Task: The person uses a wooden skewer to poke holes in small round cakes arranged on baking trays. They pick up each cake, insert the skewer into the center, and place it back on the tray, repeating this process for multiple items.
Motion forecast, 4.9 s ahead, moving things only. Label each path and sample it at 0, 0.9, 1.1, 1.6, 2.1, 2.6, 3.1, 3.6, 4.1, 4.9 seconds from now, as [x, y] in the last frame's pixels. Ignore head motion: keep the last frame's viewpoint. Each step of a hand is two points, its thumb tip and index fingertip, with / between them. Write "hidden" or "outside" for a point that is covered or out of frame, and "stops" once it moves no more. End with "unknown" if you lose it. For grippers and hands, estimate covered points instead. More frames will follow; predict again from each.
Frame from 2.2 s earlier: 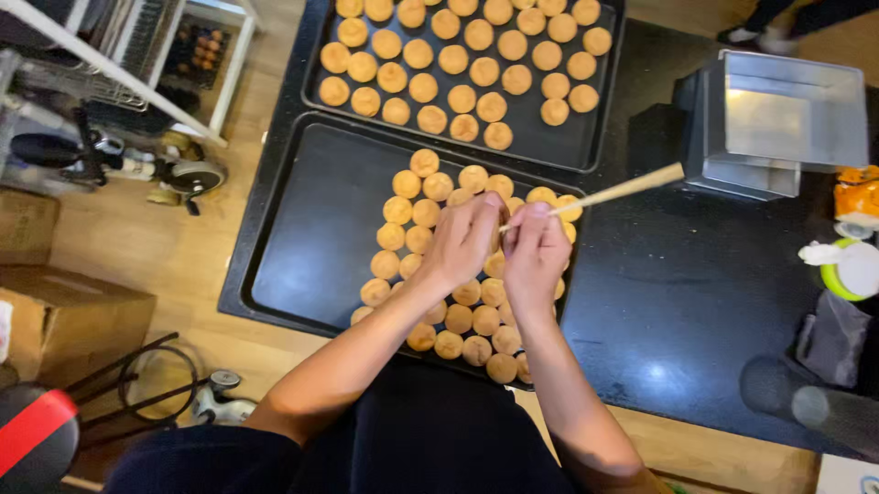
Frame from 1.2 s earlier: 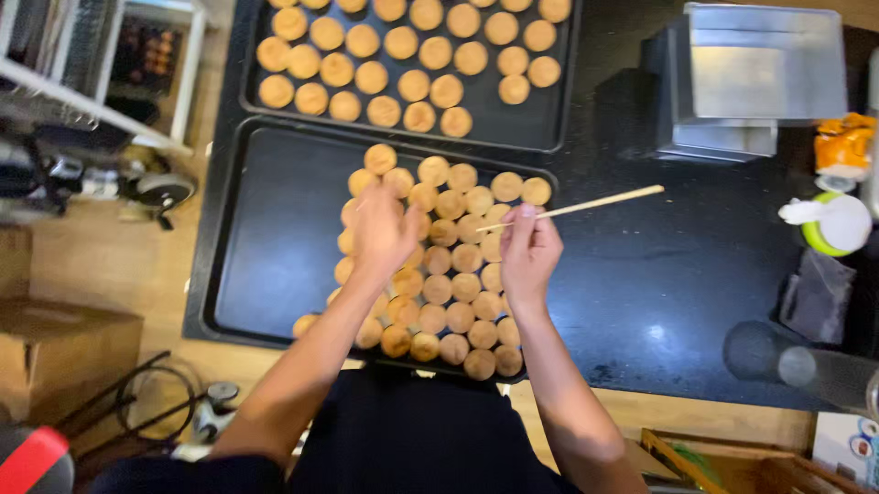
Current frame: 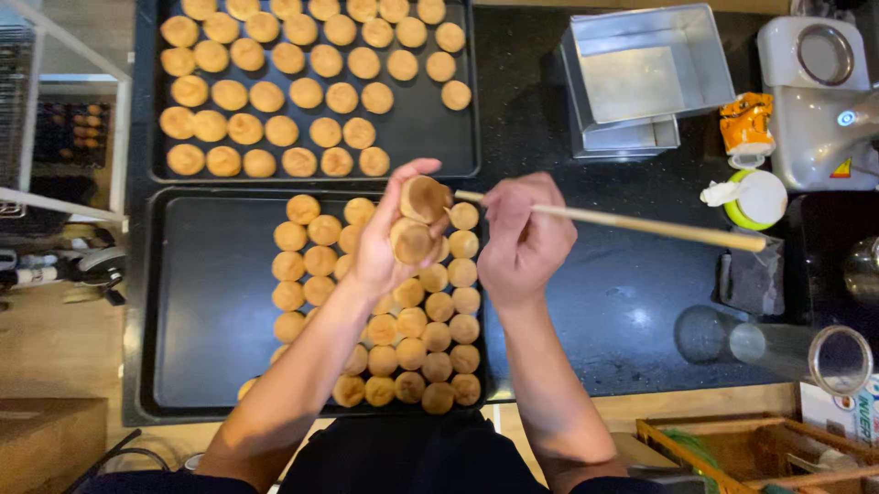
wooden skewer: [611, 220] [429, 259] [474, 349] [375, 380] [411, 287] [377, 280] [352, 292] [367, 292] [478, 250] [598, 229]
small round golden cake: [423, 199] [322, 282] [302, 298] [293, 298] [269, 310] [267, 352] stops
small round golden cake: [412, 242] [361, 325] [339, 305] [346, 302] [359, 307] [338, 307] hidden hidden hidden hidden
small round golden cake: [358, 133] [358, 133] [358, 133] [358, 133] [358, 133] [358, 133] [358, 133] [358, 133] [358, 133] [406, 128]
small round golden cake: [374, 162] [374, 162] [374, 162] [374, 162] [374, 162] [374, 162] [374, 162] [374, 162] [374, 162] [392, 213]
left hand: [390, 179]/[434, 168] [327, 288]/[364, 276] [288, 271]/[330, 262] [269, 283]/[308, 264] [282, 296]/[263, 289] [262, 330]/[280, 308] [299, 306]/[328, 315] [279, 305]/[289, 305] [331, 237]/[306, 229] [423, 137]/[416, 116]
right hand: [502, 189]/[484, 198] [369, 273]/[358, 292] [380, 314]/[371, 325] [303, 350]/[303, 354] [373, 297]/[361, 317] [332, 302]/[326, 320] [319, 319]/[326, 327] [326, 303]/[322, 319] [438, 254]/[426, 269] [559, 223]/[537, 238]

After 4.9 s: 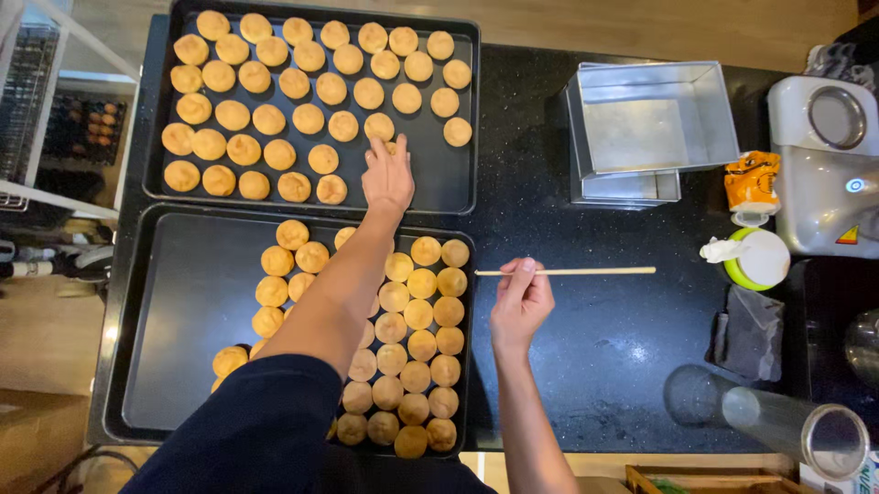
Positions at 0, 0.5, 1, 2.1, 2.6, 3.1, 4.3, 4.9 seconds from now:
wooden skewer: [566, 272] [522, 310] [385, 340] [353, 337] [434, 347] [392, 303] [368, 278] [387, 285]
small round golden cake: [390, 147] [370, 251] [278, 312] [296, 309] [301, 295] [278, 287] [227, 325] [227, 325]
small round golden cake: [351, 254] [357, 301] [267, 370] [292, 350] [299, 328] [299, 338] [309, 313] hidden
left hand: [407, 157]/[401, 136] [341, 224]/[379, 220] [253, 286]/[294, 281] [281, 289]/[321, 285] [278, 273]/[313, 267] [253, 265]/[267, 250] [274, 289]/[307, 300] [252, 276]/[234, 274]
right hand: [529, 263]/[506, 274] [423, 270]/[412, 271] [281, 317]/[283, 324] [296, 321]/[304, 319] [362, 325]/[347, 333] [341, 310]/[328, 328] [337, 283]/[322, 303] [353, 285]/[341, 299]

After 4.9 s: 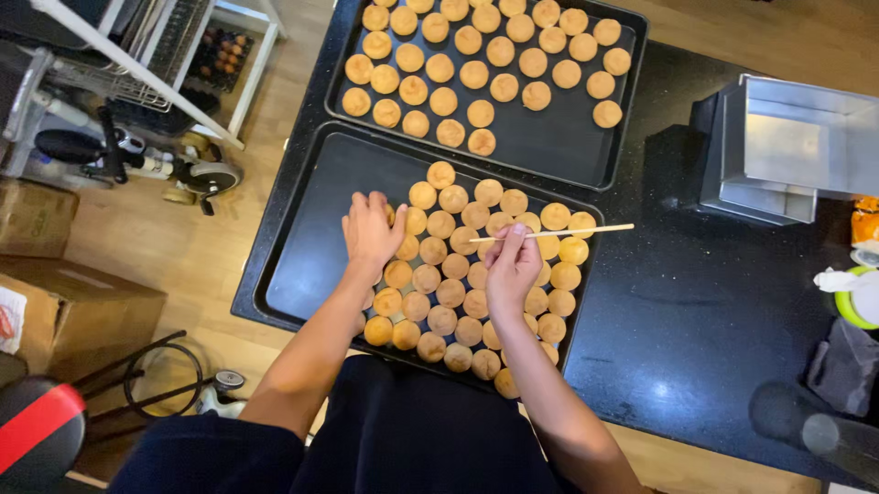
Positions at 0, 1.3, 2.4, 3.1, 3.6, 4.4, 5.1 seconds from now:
wooden skewer: [552, 233] [806, 212] [714, 281] [598, 235] [585, 234] [594, 231] [586, 230]
small round golden cake: [481, 113] [610, 166] [540, 208] [520, 205] [415, 166] [402, 193] [402, 193]
small round golden cake: [482, 141] [598, 198] [526, 242] [505, 240] [524, 237] [507, 226] [502, 228]
left hand: [403, 207]/[385, 203] [573, 146]/[608, 148] [515, 188]/[547, 190] [494, 188]/[525, 187] [428, 164]/[404, 156] [493, 184]/[520, 215] [489, 195]/[514, 216]
right hand: [519, 227]/[500, 240] [719, 179]/[682, 189] [636, 243]/[605, 252] [541, 228]/[519, 237] [570, 224]/[548, 237] [545, 222]/[525, 227] [540, 221]/[517, 225]

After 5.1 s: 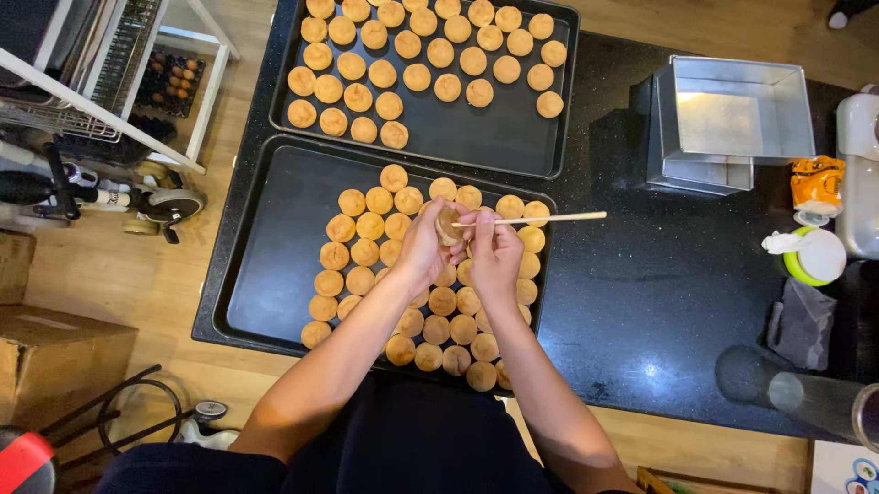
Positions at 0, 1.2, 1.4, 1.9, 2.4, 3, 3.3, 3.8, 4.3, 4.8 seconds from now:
wooden skewer: [530, 220] [504, 232] [521, 213] [510, 215] [506, 221] [524, 183] [541, 162] [561, 159] [510, 131] [568, 193]
small round golden cake: [449, 225] [444, 233] [442, 229] [445, 232] [445, 232] [385, 197] [356, 179] stops
small round golden cake: [389, 106] [389, 106] [389, 106] [389, 106] [389, 106] [389, 106] [395, 113] [410, 127] [430, 149] [435, 171]
small round golden cake: [394, 134] [394, 134] [394, 134] [394, 134] [394, 134] [394, 134] [401, 146] [414, 168] [431, 197] [436, 218]
left hand: [436, 195]/[462, 213] [437, 200]/[453, 216] [431, 200]/[453, 218] [439, 204]/[455, 226] [428, 208]/[447, 226] [387, 158]/[353, 150] [421, 127]/[389, 95] [445, 121]/[435, 109] [410, 136]/[442, 131] [416, 154]/[446, 149]
right hand: [486, 215]/[465, 222] [464, 223]/[455, 227] [483, 210]/[465, 221] [482, 213]/[459, 226] [467, 220]/[454, 228] [488, 179]/[472, 192] [504, 155]/[486, 175] [524, 151]/[504, 167] [457, 125]/[451, 142] [473, 158]/[461, 172]

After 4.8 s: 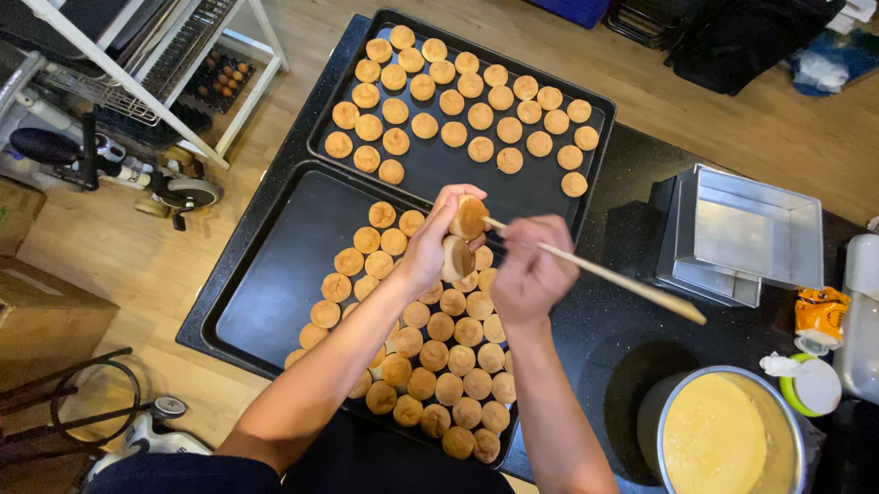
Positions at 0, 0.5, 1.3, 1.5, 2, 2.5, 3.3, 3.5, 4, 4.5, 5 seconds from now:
wooden skewer: [593, 269] [581, 206] [553, 251] [544, 261] [500, 256] [482, 258] [488, 263] [482, 292] [435, 283] [442, 241] [549, 237]
small round golden cake: [468, 217] [488, 220] [469, 224] [459, 224] [288, 299] [276, 324] stops
small round golden cake: [457, 258] [456, 260] [454, 264] [450, 262] [448, 280] [403, 289] [425, 301] [409, 295] [387, 299] [293, 282] [289, 289]
small round golden cake: [391, 172] [391, 172] [391, 172] [391, 172] [391, 172] [391, 172] [391, 172] [391, 172] [391, 172] [391, 172] [434, 157]
left hand: [453, 195]/[481, 196] [477, 215]/[494, 210] [452, 207]/[479, 207] [444, 206]/[466, 204] [302, 296]/[281, 289] [385, 272]/[413, 281] [413, 278]/[424, 290] [394, 273]/[419, 292] [371, 278]/[387, 292] [309, 267]/[290, 264] [421, 154]/[380, 120]
right hand: [509, 216]/[494, 224] [518, 209]/[500, 228] [485, 249]/[470, 264] [487, 249]/[471, 266] [491, 253]/[476, 269] [438, 268]/[423, 285] [453, 274]/[439, 291] [439, 288]/[424, 298] [397, 290]/[393, 297] [407, 247]/[398, 264] [511, 228]/[491, 242]

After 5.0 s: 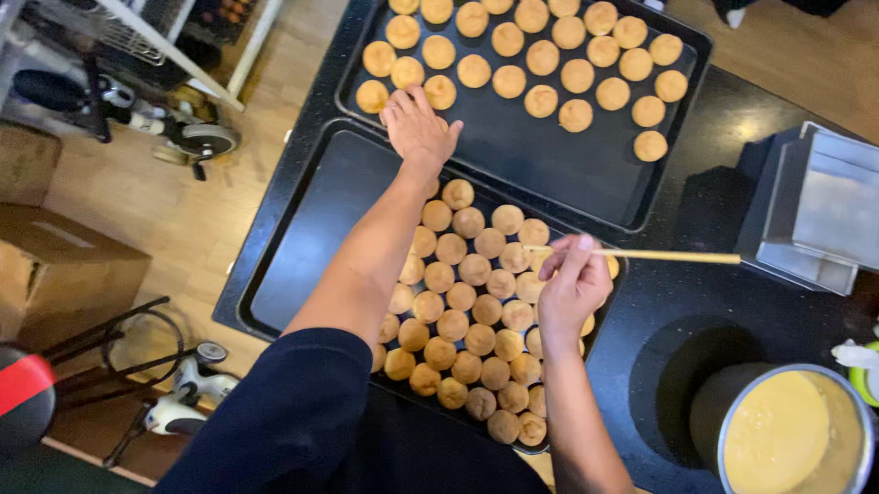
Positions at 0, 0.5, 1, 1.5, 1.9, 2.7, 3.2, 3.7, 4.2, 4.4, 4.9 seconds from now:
wooden skewer: [632, 254] [658, 259] [689, 277] [720, 251] [693, 271] [703, 320] [616, 296] [607, 280] [584, 264] [565, 256] [554, 272]
small round golden cake: [486, 129] [522, 113] [539, 138] [562, 173] [588, 264] [551, 273] [522, 271] [460, 254] [345, 293] stops
small round golden cake: hidden hidden hidden [563, 219] [592, 342] [547, 336] [514, 330] [516, 319] [490, 305] [484, 316] hidden
small round golden cake: [439, 92] [514, 78] [525, 93] stops
left hand: [460, 125]/[410, 86] [510, 138]/[501, 92] [549, 137]/[539, 105] [529, 142]/[553, 149] [549, 203]/[588, 212] [512, 226]/[550, 234] [486, 230]/[525, 233] [436, 223]/[448, 215] [416, 256]/[411, 244] [463, 255]/[483, 268] [452, 253]/[469, 264]
right hand: [584, 241]/[557, 253] [618, 242]/[587, 250] [655, 259]/[620, 267] [666, 229]/[634, 235] [604, 242]/[581, 247] [625, 280]/[596, 287] [545, 292]/[528, 304] [562, 276]/[534, 289] [527, 266]/[507, 277] [510, 264]/[491, 277] [506, 264]/[488, 273]

